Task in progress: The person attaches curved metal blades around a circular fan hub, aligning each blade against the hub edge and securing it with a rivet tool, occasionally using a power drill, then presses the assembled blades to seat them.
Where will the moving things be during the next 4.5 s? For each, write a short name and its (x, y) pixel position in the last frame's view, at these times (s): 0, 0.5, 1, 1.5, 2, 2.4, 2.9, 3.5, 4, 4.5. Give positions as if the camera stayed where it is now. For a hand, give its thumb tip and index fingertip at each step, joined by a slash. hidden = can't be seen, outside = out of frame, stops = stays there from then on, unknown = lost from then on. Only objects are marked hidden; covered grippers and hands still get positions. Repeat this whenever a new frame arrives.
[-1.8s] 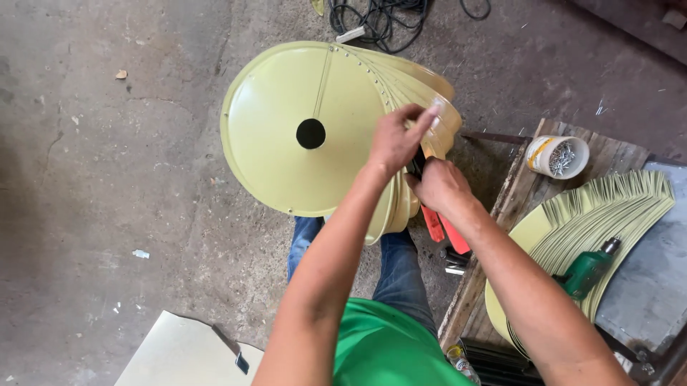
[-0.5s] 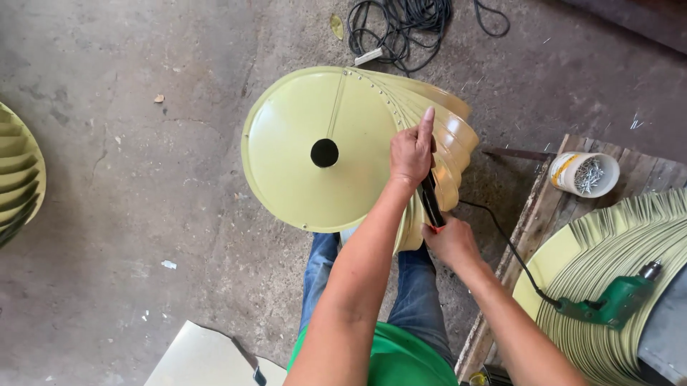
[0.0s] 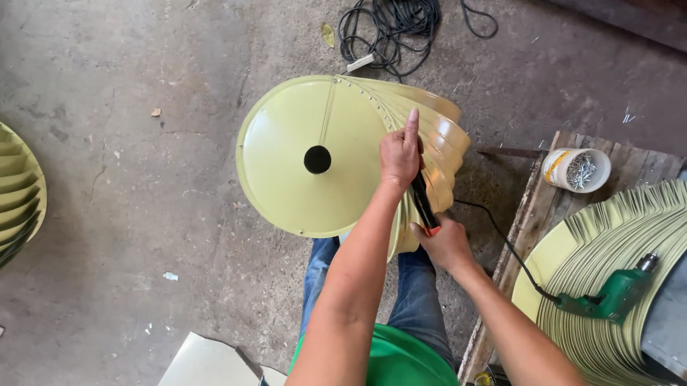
rivet gun with orange handles: (422, 199) (428, 199) (416, 200) (431, 195) (428, 201) (435, 194) (486, 235) (563, 246) (542, 234) (550, 229)
left hand: (415, 113)/(422, 150) (552, 141)/(552, 132) (533, 169)/(542, 148) (416, 170)/(431, 183) (416, 173)/(434, 177) (394, 172)/(399, 176) (479, 232)/(468, 238) (563, 253)/(536, 254) (539, 253)/(520, 256) (551, 249)/(525, 248)
right hand: (413, 225)/(429, 228) (415, 219)/(435, 223) (406, 225)/(424, 229) (432, 215)/(447, 227) (418, 220)/(430, 225) (422, 212)/(432, 225) (482, 258)/(484, 259) (564, 265)/(544, 266) (566, 174)/(567, 174) (611, 176)/(608, 175)

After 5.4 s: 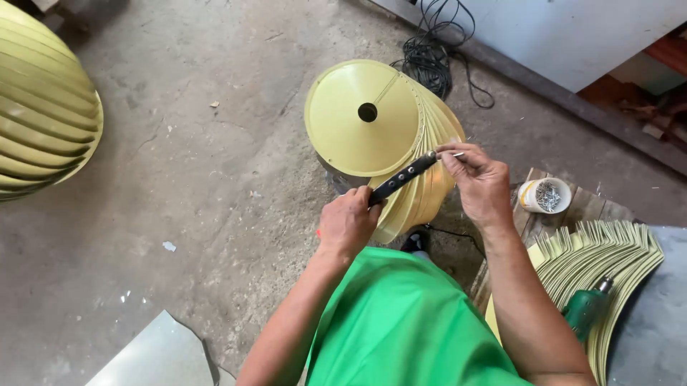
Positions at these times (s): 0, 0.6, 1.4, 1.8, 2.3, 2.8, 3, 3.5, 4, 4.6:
rivet gun with orange handles: (395, 182) (390, 182) (401, 183) (437, 181) (466, 177) (530, 213) (528, 217) (513, 222) stops
small silver rivet: (455, 155) (433, 157) (447, 153) (476, 133) (508, 140) hidden hidden hidden hidden hidden
left hand: (384, 204)/(373, 201) (366, 201)/(361, 202) (388, 200)/(375, 201) (426, 204)/(407, 202) (456, 201)/(440, 193) (436, 243)/(426, 231) (409, 276)/(399, 262) (428, 264)/(416, 252) (422, 270)/(412, 257) (371, 272)/(363, 259)
right hand: (447, 158)/(445, 151) (429, 161)/(427, 154) (455, 163)/(438, 162) (437, 196)/(434, 184) (459, 184)/(453, 180) (528, 204)/(534, 216) (525, 207)/(533, 221) (546, 235)/(558, 243) (464, 375)/(469, 378) (470, 355)/(486, 358)

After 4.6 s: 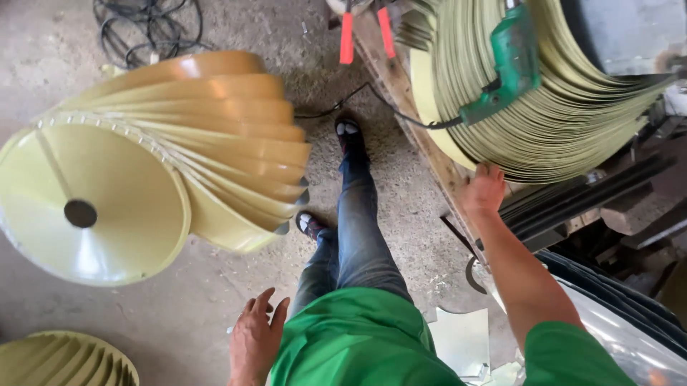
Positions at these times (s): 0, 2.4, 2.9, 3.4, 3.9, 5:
curved yellow metal blade: hidden (317, 272) (304, 124) (294, 176) (287, 159) (190, 111)
round fan hub with attached blades: (140, 182) (140, 182) (140, 182) (140, 182) (132, 155) (135, 161)
left hand: (287, 301)/(273, 288) (371, 293)/(373, 259) (336, 266)/(336, 240) (288, 262)/(290, 246) (61, 222)/(39, 242) (71, 240)/(91, 242)
right hand: (465, 179)/(481, 163) (313, 188)/(306, 169) (236, 83)/(228, 66) (250, 145)/(256, 137) (228, 136)/(246, 118) (108, 93)/(170, 87)

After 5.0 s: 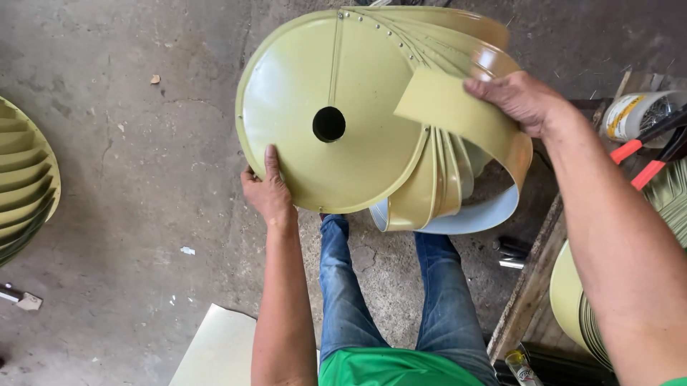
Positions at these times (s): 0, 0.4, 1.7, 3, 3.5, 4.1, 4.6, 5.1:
curved yellow metal blade: (499, 139) (510, 185) (423, 220) (398, 208) (394, 209) (401, 203) (409, 191) (420, 191)
round fan hub with attached blades: (356, 118) (356, 118) (368, 115) (364, 113) (368, 110) (373, 112) (412, 94) (402, 101)
left hand: (268, 148)/(262, 156) (267, 143)/(260, 150) (348, 180)/(345, 172) (340, 182)/(347, 176) (335, 181)/(342, 175) (337, 181)/(343, 174) (385, 156)/(380, 160) (441, 30)/outside
right hand: (473, 86)/(467, 100) (510, 130)/(506, 136) (437, 223)/(432, 227) (406, 191)/(429, 167) (432, 164)/(453, 133) (400, 211)/(415, 205) (406, 197)/(434, 173) (426, 189)/(445, 169)

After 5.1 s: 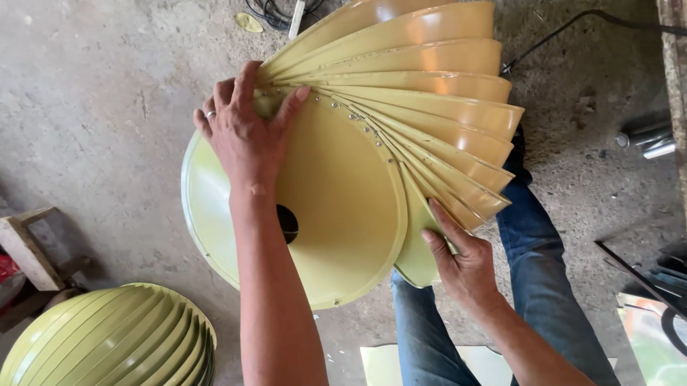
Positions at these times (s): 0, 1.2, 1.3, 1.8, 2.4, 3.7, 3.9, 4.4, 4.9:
curved yellow metal blade: (418, 244) (415, 249) (415, 252) (415, 267) (402, 244) (398, 235) (397, 234) (384, 236) (372, 243)
round fan hub with attached blades: (338, 166) (337, 170) (335, 172) (339, 187) (328, 175) (328, 175) (328, 175) (318, 174) (313, 175)
left hand: (308, 92)/(255, 64) (313, 97)/(253, 62) (301, 95)/(247, 61) (282, 141)/(248, 121) (421, 252)/(395, 230) (440, 188)/(424, 194) (400, 221)/(392, 233) (368, 237)/(327, 230) (361, 239)/(314, 232)
right hand: (425, 236)/(433, 202) (416, 229)/(426, 197) (415, 231)/(425, 199) (414, 241)/(420, 209) (418, 250)/(409, 221) (401, 251)/(398, 225) (400, 250)/(396, 225) (387, 251)/(388, 216) (376, 259)/(372, 222)

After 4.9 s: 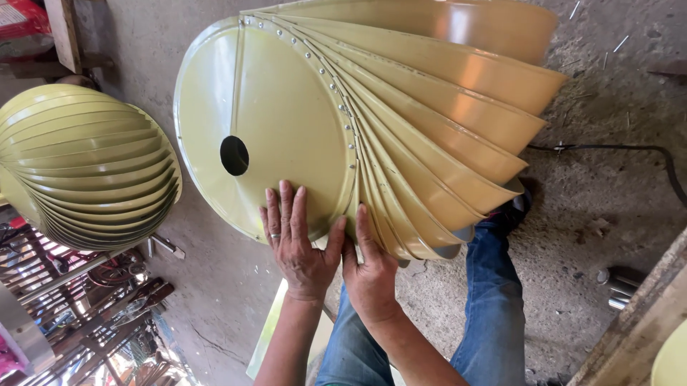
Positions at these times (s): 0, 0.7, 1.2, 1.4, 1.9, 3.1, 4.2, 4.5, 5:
curved yellow metal blade: (351, 225) (410, 210) (410, 202) (411, 201) (397, 232) (407, 237) (409, 242) (417, 230) (425, 228)
round fan hub with attached blades: (327, 129) (357, 107) (338, 103) (335, 100) (335, 118) (375, 116) (375, 120) (361, 119) (362, 119)
left hand: (341, 217)/(299, 187) (394, 195)/(350, 161) (389, 190)/(351, 156) (386, 190)/(348, 157) (299, 173)/(253, 159) (361, 213)/(391, 216) (363, 213)/(392, 219) (359, 213)/(387, 216) (359, 212)/(384, 221)
right hand: (347, 240)/(362, 206) (402, 215)/(425, 180) (404, 207)/(431, 170) (404, 208)/(432, 171) (403, 211)/(440, 175) (424, 202)/(456, 165) (431, 203)/(464, 165) (487, 244)/(504, 226) (457, 241)/(473, 231)

